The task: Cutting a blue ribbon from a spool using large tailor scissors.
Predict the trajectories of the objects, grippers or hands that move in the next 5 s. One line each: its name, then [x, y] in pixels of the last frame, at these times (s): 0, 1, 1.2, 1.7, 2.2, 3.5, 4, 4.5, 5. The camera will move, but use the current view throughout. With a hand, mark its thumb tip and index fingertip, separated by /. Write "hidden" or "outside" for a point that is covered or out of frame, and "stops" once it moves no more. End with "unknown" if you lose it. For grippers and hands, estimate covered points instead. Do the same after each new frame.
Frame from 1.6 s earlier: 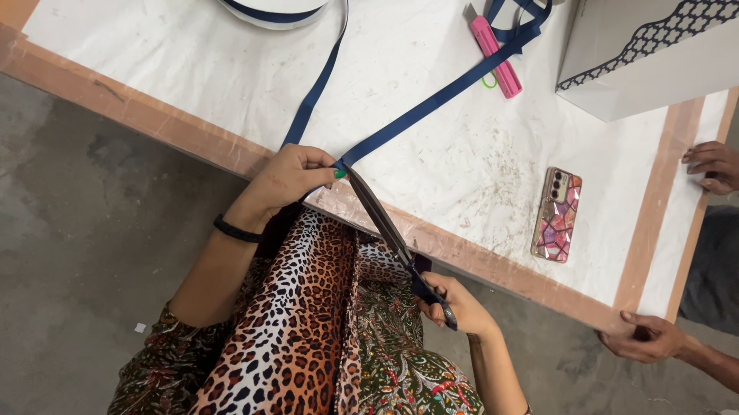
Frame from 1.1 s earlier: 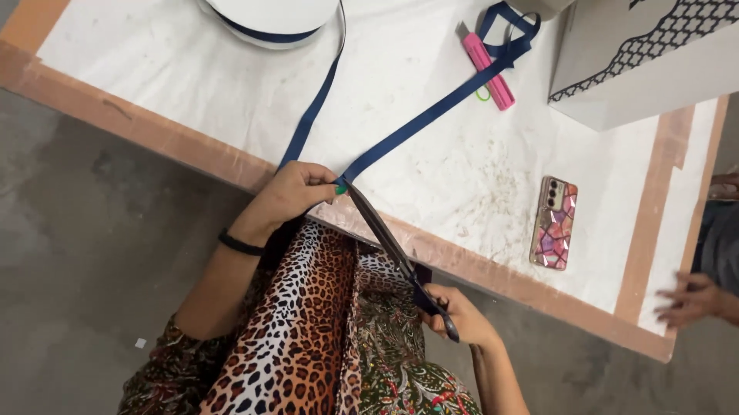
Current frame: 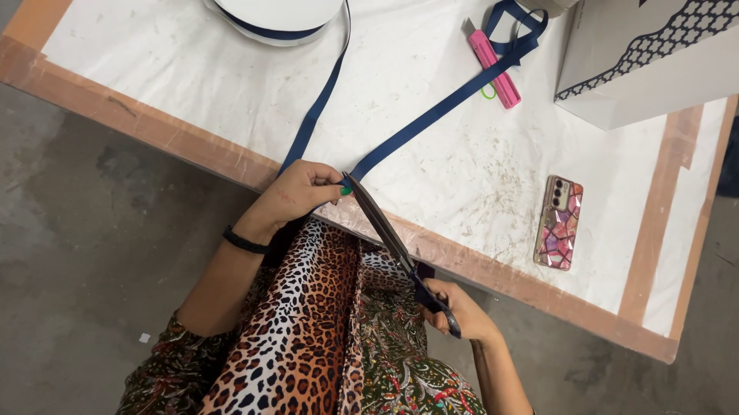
large tailor scissors: [405, 261] [402, 255] [401, 255] [399, 256] [396, 252] [392, 250] [391, 247] [393, 248] [402, 268]
blue ribbon: [352, 179] [362, 182] [362, 182] [354, 191] [355, 191] [361, 202] [364, 204] [366, 203] [347, 170]
left hand: [345, 193]/[347, 195] [349, 197]/[351, 200] [349, 197]/[350, 200] [352, 200]/[353, 204] [354, 201]/[355, 204] [360, 210]/[358, 215] [364, 213]/[362, 218] [366, 212]/[366, 217] [341, 180]/[343, 184]
right hand: [438, 320]/[425, 309] [438, 321]/[424, 304] [436, 319]/[424, 302] [437, 321]/[415, 301] [435, 318]/[413, 300] [435, 307]/[394, 284] [430, 306]/[395, 282] [428, 312]/[401, 289] [441, 328]/[402, 300]

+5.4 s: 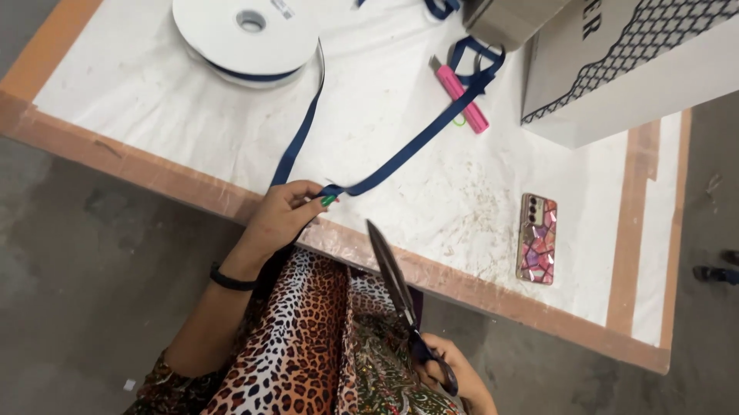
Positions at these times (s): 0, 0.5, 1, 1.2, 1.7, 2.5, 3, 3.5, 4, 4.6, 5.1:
large tailor scissors: [406, 316] [416, 313] [426, 320] [425, 318] [424, 315] [423, 309] [420, 306] stops
blue ribbon: [334, 190] [375, 205] [379, 215] [383, 217] [385, 218] [380, 224] [374, 223] [379, 229] [378, 231] stops
left hand: [327, 204]/[332, 201] [361, 222]/[374, 198] [360, 231]/[376, 205] [363, 232]/[380, 208] [368, 231]/[384, 205] [373, 236]/[382, 216] [378, 230]/[379, 226] [382, 237]/[385, 234] stops
right hand: [433, 368]/[413, 361] [440, 369]/[418, 353] [454, 380]/[436, 362] [451, 382]/[435, 361] [451, 376]/[436, 360] [441, 372]/[440, 362] [445, 374]/[437, 359] [453, 372]/[429, 355] stops

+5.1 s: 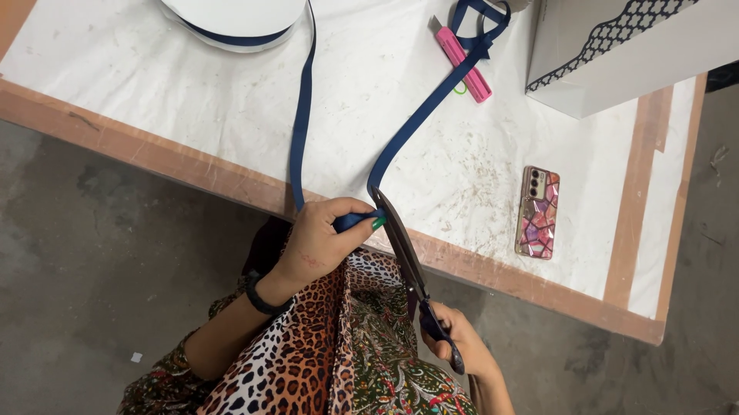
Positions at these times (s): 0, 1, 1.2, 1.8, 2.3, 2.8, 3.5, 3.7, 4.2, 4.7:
large tailor scissors: [416, 281] [413, 279] [406, 283] [460, 244] [448, 219] [408, 272] [350, 242] [346, 238] [344, 238] [334, 225]
blue ribbon: [369, 214] [370, 213] [359, 193] [307, 176] [307, 176] [334, 187] [361, 199] [359, 196] [362, 194] [363, 203]
left hand: [373, 222]/[377, 214] [371, 221]/[373, 217] [355, 206]/[359, 200] [307, 163]/[289, 135] [310, 173]/[304, 138] [321, 195]/[325, 170] [349, 230]/[366, 207] [347, 220]/[361, 207] [342, 209]/[358, 200] [335, 197]/[349, 194]
right hand: [446, 350]/[428, 331] [448, 347]/[418, 321] [446, 349]/[412, 319] [509, 320]/[439, 313] [491, 299]/[424, 303] [389, 306]/[390, 302] [333, 295]/[356, 275] [335, 294]/[349, 272] [336, 300]/[368, 245] [325, 293]/[337, 276]

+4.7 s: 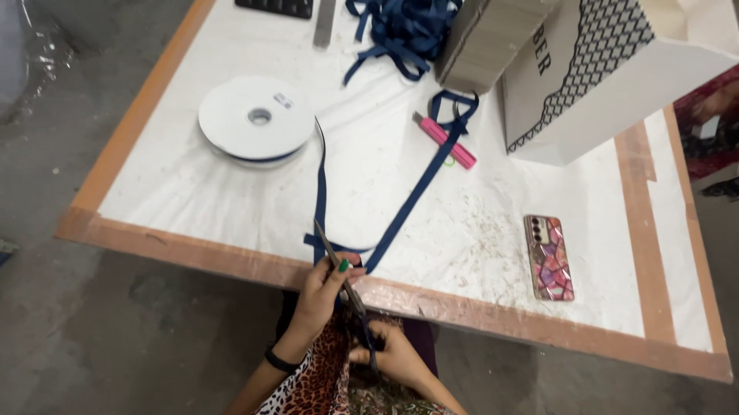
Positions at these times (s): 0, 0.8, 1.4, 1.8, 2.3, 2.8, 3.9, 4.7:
large tailor scissors: [348, 290] [373, 309] [405, 343] [401, 364] [415, 365] [411, 368] [417, 378] [415, 374]
blue ribbon: [367, 265] [344, 261] [300, 281] [321, 293] [321, 295] [315, 291] [313, 297] [319, 306]
left hand: [342, 263]/[355, 260] [370, 279]/[367, 271] [302, 285]/[294, 273] [305, 304]/[304, 292] [311, 304]/[312, 299] [309, 302]/[304, 269] [312, 309]/[300, 268] [321, 315]/[309, 267]
right hand: [350, 358]/[360, 342] [390, 363]/[383, 371] [438, 377]/[415, 389] [434, 396]/[425, 404] [443, 394]/[439, 410] [442, 396]/[435, 411] [445, 405]/outside [450, 401]/outside

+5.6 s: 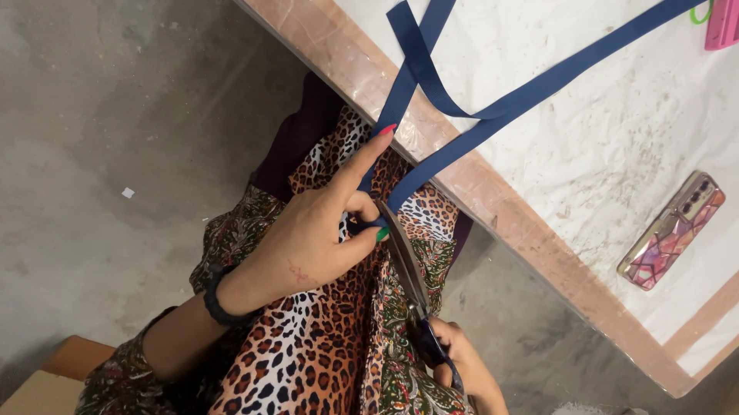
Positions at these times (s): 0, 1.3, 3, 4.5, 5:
blue ribbon: [380, 221] [383, 224] [413, 153] [414, 159] [409, 172]
left hand: [374, 232]/[378, 125] [377, 232]/[373, 118] [406, 175]/[404, 154] [424, 172]/[416, 173] [419, 185]/[416, 181]

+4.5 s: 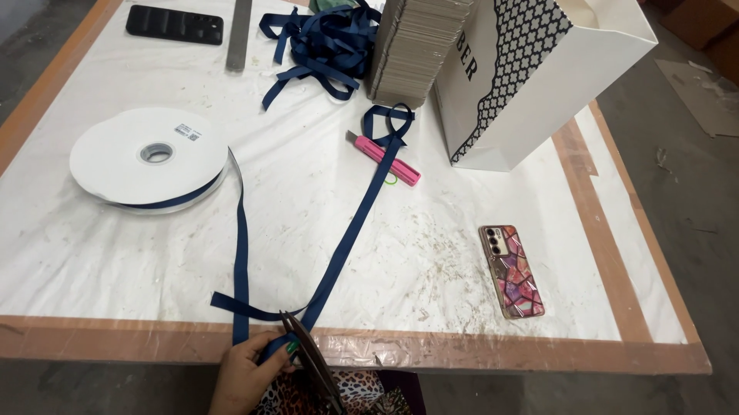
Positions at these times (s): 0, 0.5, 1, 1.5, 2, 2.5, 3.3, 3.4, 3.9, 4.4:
large tailor scissors: hidden hidden [355, 410] outside outside outside stops
blue ribbon: [281, 342] [282, 353] [289, 359] [287, 381] [268, 364] [243, 378] [242, 382] [243, 382] [245, 386] [253, 391]
left hand: [290, 345]/[292, 349] [292, 355]/[296, 354] [292, 381]/[290, 372] [292, 393]/[293, 381] [255, 386]/[262, 373] [229, 396]/[235, 366] [241, 392]/[225, 344] [243, 392]/[228, 345] [247, 394]/[231, 345] [253, 399]/[240, 345]

